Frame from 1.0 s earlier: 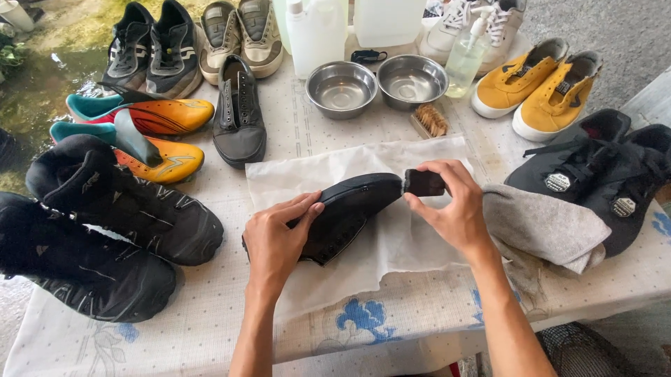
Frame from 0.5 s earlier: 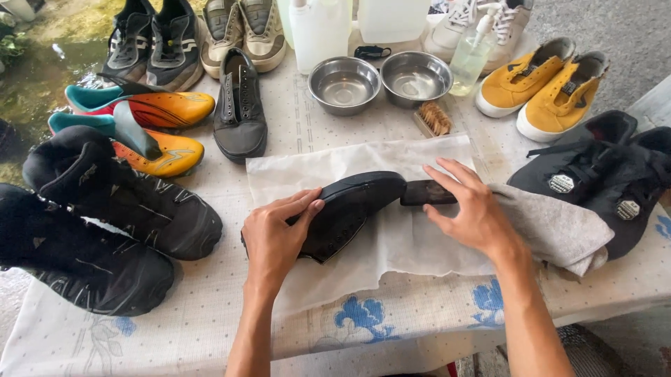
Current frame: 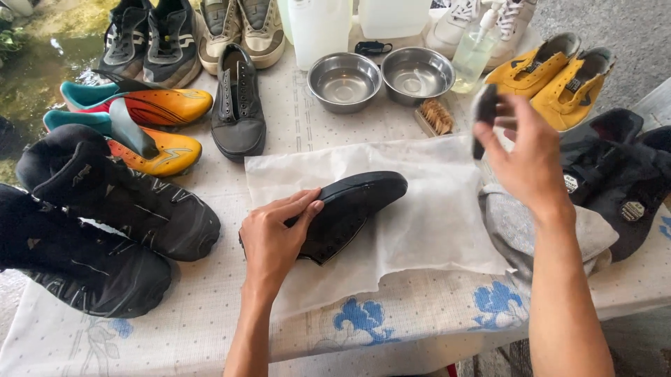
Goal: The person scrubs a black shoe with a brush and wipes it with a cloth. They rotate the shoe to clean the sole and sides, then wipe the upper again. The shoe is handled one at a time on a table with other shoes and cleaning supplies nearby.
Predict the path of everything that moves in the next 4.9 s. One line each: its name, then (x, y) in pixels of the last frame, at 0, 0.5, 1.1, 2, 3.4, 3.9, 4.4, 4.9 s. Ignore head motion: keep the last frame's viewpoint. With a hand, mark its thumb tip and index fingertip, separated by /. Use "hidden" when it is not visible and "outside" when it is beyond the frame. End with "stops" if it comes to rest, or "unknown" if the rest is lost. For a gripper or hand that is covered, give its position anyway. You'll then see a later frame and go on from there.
black laceless sneaker: (340, 213) (336, 215) (338, 214) (323, 208) (305, 215) (317, 205) (318, 208) (322, 204)
black brush with white bristles: (483, 120) (390, 119) stops
grey wiping cloth: (529, 228) (529, 228) (529, 228) (577, 172) (247, 229) (350, 239) (333, 199) (354, 220)
left hand: (318, 204)/(316, 191) (318, 204)/(318, 190) (318, 207)/(317, 195) (302, 197)/(309, 182) (304, 197)/(307, 188) (304, 186)/(309, 178) stops
right hand: (472, 126)/(489, 102) (396, 105)/(394, 108) (463, 174)/(466, 155) (604, 172)/(612, 141) (358, 209)/(341, 197) (400, 215)/(387, 199) (348, 189)/(341, 181) (386, 204)/(379, 191)

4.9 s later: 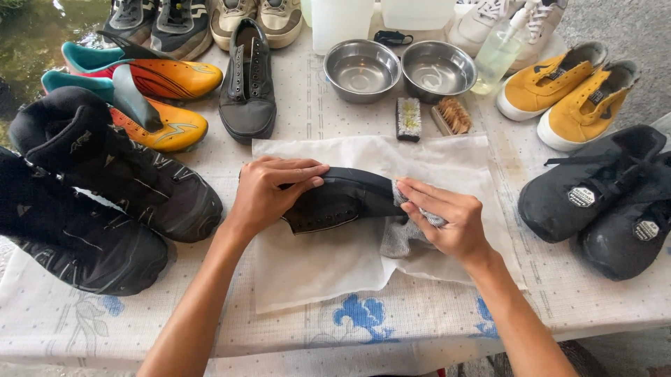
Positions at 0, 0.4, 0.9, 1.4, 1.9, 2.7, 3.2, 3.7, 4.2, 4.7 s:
black laceless sneaker: (335, 198) (336, 196) (333, 191) (337, 185) (335, 186) (330, 191) (335, 188) (354, 159) (362, 134) (327, 143)
grey wiping cloth: (409, 225) (422, 235) (422, 213) (427, 200) (439, 213) (399, 195) (424, 206) (453, 168) (448, 115) (357, 143)
left hand: (321, 177)/(327, 167) (320, 174)/(326, 163) (323, 168)/(325, 156) (323, 158)/(326, 150) (325, 159)/(329, 150) (323, 165)/(327, 154) (325, 161)/(330, 151) (323, 136)/(324, 111) (353, 184)/(320, 120) (346, 203)/(270, 130)
right hand: (402, 204)/(396, 190) (419, 226)/(412, 220) (407, 208)/(402, 194) (441, 186)/(442, 168) (419, 227)/(409, 214) (381, 179)/(372, 168) (409, 204)/(411, 185) (426, 139)/(438, 109) (388, 69)/(391, 32) (375, 86)/(356, 39)

